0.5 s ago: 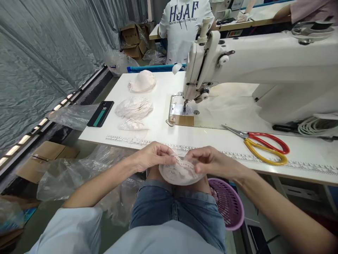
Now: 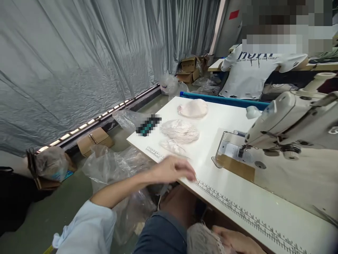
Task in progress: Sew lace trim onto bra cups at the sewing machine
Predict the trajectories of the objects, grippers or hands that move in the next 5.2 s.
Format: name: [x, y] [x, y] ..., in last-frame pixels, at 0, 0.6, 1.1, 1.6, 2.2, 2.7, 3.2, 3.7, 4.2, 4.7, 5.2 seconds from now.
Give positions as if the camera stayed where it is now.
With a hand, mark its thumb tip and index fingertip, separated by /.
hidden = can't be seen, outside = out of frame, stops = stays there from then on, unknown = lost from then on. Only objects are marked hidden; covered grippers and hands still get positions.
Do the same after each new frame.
lace and mesh cup piece: [174, 147] [188, 190] [212, 242] outside [207, 251] [191, 218] [192, 237] [199, 248] [194, 248] [196, 250] [189, 244]
left hand: [194, 176]/[194, 179] [191, 198]/[187, 198] [219, 241]/[216, 244] [205, 236]/[216, 247] [207, 218]/[204, 225] [190, 206]/[193, 211] [192, 226]/[194, 230] [194, 244]/[195, 240] [191, 246]/[192, 242] [190, 245]/[189, 242] [185, 237]/[182, 236]

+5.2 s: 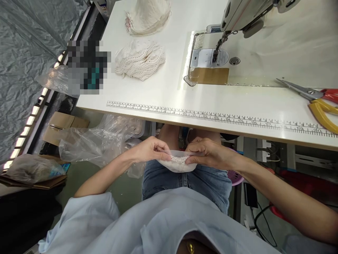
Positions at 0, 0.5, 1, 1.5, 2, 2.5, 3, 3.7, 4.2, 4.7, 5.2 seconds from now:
lace and mesh cup piece: [177, 162] [175, 164] [160, 158] [170, 158] [173, 160] [181, 162] [185, 163] [185, 162] [181, 161] [181, 162] [184, 159]
left hand: [173, 159]/[171, 159] [168, 162]/[167, 161] [166, 136]/[159, 140] [166, 157]/[166, 150] [168, 164]/[169, 164] [175, 167]/[173, 164] [183, 168]/[176, 166] [185, 166]/[180, 164] [181, 163]/[177, 163] [180, 161]/[178, 164] [180, 165]/[179, 162]
right hand: [184, 161]/[190, 165] [186, 163]/[185, 166] [163, 152]/[159, 137] [172, 147]/[174, 157] [180, 160]/[178, 162] [187, 165]/[181, 161] [190, 166]/[184, 161] [187, 162]/[189, 163] [186, 165]/[183, 162] [185, 167]/[183, 165] [187, 163]/[190, 161]

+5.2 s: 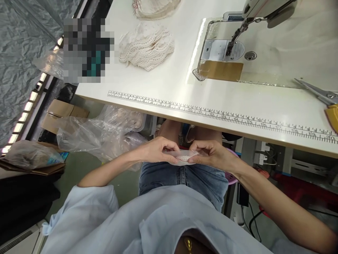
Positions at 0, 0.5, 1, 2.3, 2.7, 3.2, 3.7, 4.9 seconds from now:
right hand: [188, 161]/[191, 159] [187, 163]/[190, 158] [191, 167]/[194, 160] [185, 161]/[185, 161] [188, 162]/[188, 160] [190, 163]/[187, 159] [188, 169]/[185, 162] [196, 164]/[195, 161]

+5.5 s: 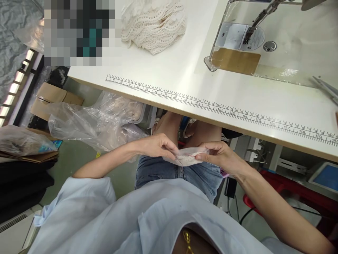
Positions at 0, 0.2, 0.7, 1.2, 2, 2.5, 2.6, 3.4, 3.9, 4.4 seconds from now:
left hand: [177, 161]/[184, 159] [184, 163]/[187, 157] [185, 163]/[187, 158] [185, 161]/[186, 157] [185, 160]/[180, 158] [188, 163]/[186, 160] [187, 163]/[185, 160] [191, 163]/[183, 161] [190, 164]/[187, 163] [191, 161]/[186, 161]
right hand: [195, 158]/[193, 157] [193, 157]/[193, 157] [192, 157]/[190, 157] [191, 162]/[189, 157] [191, 160]/[191, 159] [191, 161]/[189, 161] [190, 161]/[188, 161] [189, 158]/[188, 161] [191, 164]/[191, 163] [190, 161]/[192, 162]

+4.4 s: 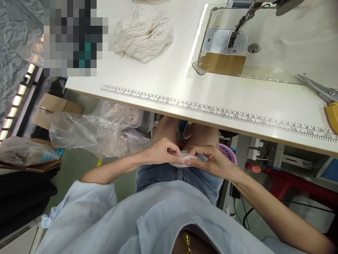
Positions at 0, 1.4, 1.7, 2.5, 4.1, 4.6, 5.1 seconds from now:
lace and mesh cup piece: [185, 159] [187, 158] [188, 160] [191, 163] [189, 162] [187, 159] [187, 157]
red and yellow scissors: [328, 99] [328, 99] [328, 99] [328, 99] [258, 175] [234, 178] [234, 175]
left hand: [187, 163]/[183, 163] [187, 168]/[190, 152] [193, 161]/[191, 159] [197, 166]/[190, 165] [191, 161]/[184, 158] [192, 159]/[183, 156] [193, 156]/[183, 153]
right hand: [186, 163]/[188, 164] [187, 161]/[187, 162] [189, 157]/[188, 158] [193, 165]/[198, 167] [252, 181]/[253, 164] [223, 182]/[218, 163] [221, 181]/[219, 167]

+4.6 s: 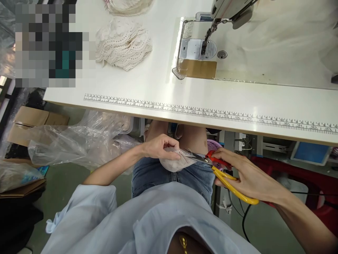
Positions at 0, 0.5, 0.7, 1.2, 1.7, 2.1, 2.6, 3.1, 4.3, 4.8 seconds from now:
lace and mesh cup piece: [177, 160] [176, 158] [176, 157] [174, 157] [177, 157] [177, 157] [178, 157] [178, 157] [186, 161] [189, 163]
red and yellow scissors: [221, 171] [220, 169] [219, 168] [217, 167] [217, 168] [215, 167] [214, 166] [213, 166] [208, 158] [254, 137]
left hand: [181, 160]/[173, 158] [181, 156]/[173, 154] [181, 155]/[173, 154] [181, 156]/[171, 153] [182, 157]/[175, 155] [183, 156]/[175, 155] [183, 156]/[174, 154] [184, 157]/[176, 156] [190, 163]/[186, 162] [196, 167]/[191, 163]

